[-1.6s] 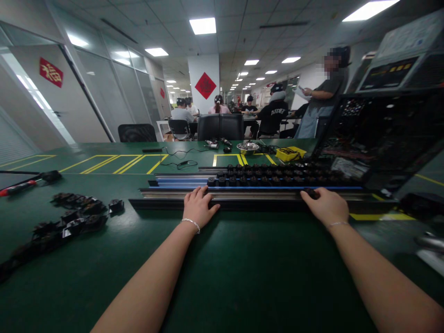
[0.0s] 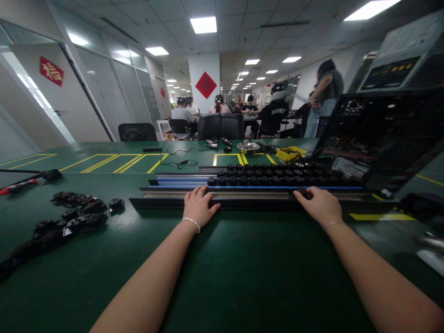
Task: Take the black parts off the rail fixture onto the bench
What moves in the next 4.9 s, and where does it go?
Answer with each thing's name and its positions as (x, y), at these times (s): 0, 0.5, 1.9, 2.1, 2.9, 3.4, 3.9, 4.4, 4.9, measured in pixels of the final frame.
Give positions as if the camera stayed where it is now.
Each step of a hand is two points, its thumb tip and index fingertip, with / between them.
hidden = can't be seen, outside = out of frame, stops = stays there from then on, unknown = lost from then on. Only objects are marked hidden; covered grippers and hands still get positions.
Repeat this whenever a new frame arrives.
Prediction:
black plastic part: (305, 193) (302, 194) (286, 192) (283, 193) (277, 192) (275, 192) stops
right hand: (295, 192)/(304, 198) (291, 193)/(299, 197) (286, 196)/(290, 197) (284, 197)/(287, 197) (281, 197)/(282, 196) (280, 198)/(280, 195) (281, 199)/(279, 193) stops

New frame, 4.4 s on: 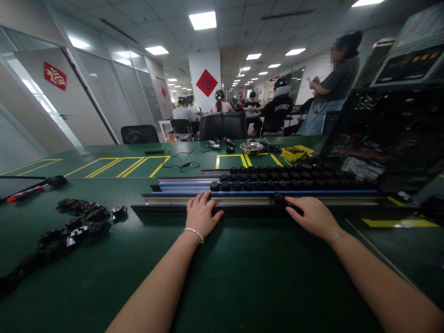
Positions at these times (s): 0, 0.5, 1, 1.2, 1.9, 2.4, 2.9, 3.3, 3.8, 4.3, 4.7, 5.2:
black plastic part: (279, 198) (279, 199) (278, 198) (277, 197) (266, 198) (264, 198) (263, 197) (264, 198) (256, 198) (245, 198) (244, 198) (242, 199)
left hand: (221, 211)/(217, 205) (220, 211)/(217, 206) (218, 211)/(217, 204) (218, 211)/(217, 205) (218, 211)/(218, 204) (218, 211)/(217, 204) (221, 211)/(221, 203) (218, 212)/(220, 204) (218, 211)/(219, 204) (218, 210)/(220, 204) (219, 210)/(220, 204) (229, 220)/(235, 204)
right hand: (288, 208)/(283, 200) (287, 206)/(283, 199) (287, 206)/(283, 199) (286, 205)/(283, 199) (274, 209)/(271, 198) (273, 211)/(269, 199) (273, 211)/(269, 199) (273, 212)/(269, 199) (266, 212)/(261, 198) (252, 212)/(250, 197) stops

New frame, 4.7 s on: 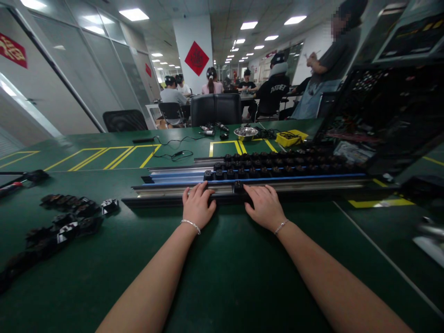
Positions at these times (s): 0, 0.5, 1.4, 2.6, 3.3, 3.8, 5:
black plastic part: (239, 187) (236, 188) (228, 189) (220, 187) (217, 186) (212, 186) (193, 188)
left hand: (214, 200)/(215, 194) (224, 209)/(229, 193) (229, 211)/(235, 190) (226, 208)/(228, 188) (229, 206)/(225, 187) (225, 203)/(219, 187) (209, 198)/(201, 188)

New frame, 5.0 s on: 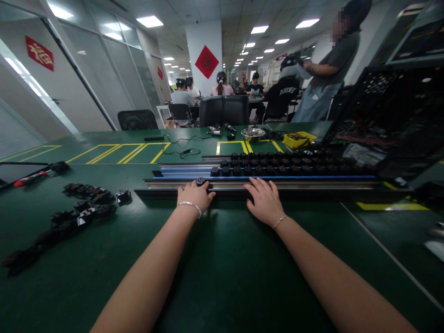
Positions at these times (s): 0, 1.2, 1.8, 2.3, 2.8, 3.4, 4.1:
black plastic part: (201, 182) (175, 181) (159, 183) (145, 183) (131, 182) (125, 179) (128, 181)
long black rail: (263, 192) (263, 192) (263, 192) (263, 192) (263, 192) (261, 190) (247, 152)
left hand: (215, 192)/(208, 183) (186, 186)/(181, 183) (166, 182)/(160, 183) unknown

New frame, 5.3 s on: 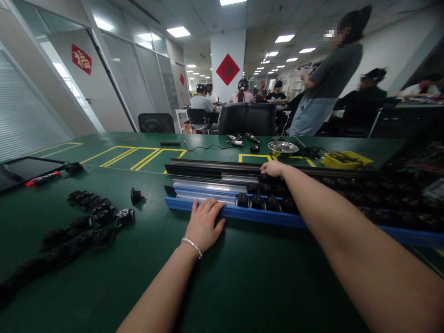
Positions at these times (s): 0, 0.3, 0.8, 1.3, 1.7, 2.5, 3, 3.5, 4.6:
black plastic part: (242, 200) (242, 200) (242, 200) (238, 200) (231, 199) (219, 197) (211, 196) (198, 194) (177, 192)
left hand: (222, 219)/(226, 205) (222, 220)/(227, 204) (245, 230)/(250, 205) (244, 224)/(244, 202) (236, 221)/(236, 201) (226, 217)/(226, 197) (220, 211)/(218, 196) (208, 209)/(205, 193) (189, 201)/(184, 189)
right hand: (257, 166)/(260, 169) (272, 165)/(271, 161) (269, 228)/(265, 208) (269, 227)/(265, 208) (271, 228)/(267, 209) stops

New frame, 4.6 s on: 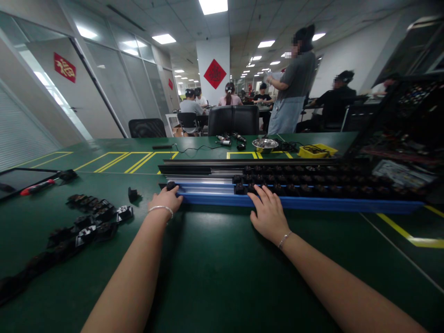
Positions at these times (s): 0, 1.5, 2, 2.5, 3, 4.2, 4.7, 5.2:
black plastic part: (171, 187) (134, 204) stops
black plastic part: (239, 189) (239, 189) (239, 189) (239, 188) (233, 189) (222, 188) (216, 188) (212, 187)
left hand: (182, 195)/(177, 186) (143, 190)/(140, 198) (189, 185)/(184, 178) (247, 211)/(246, 190) (238, 207)/(240, 189) (231, 206)/(228, 188) (226, 206)/(222, 188) (220, 203)/(219, 189)

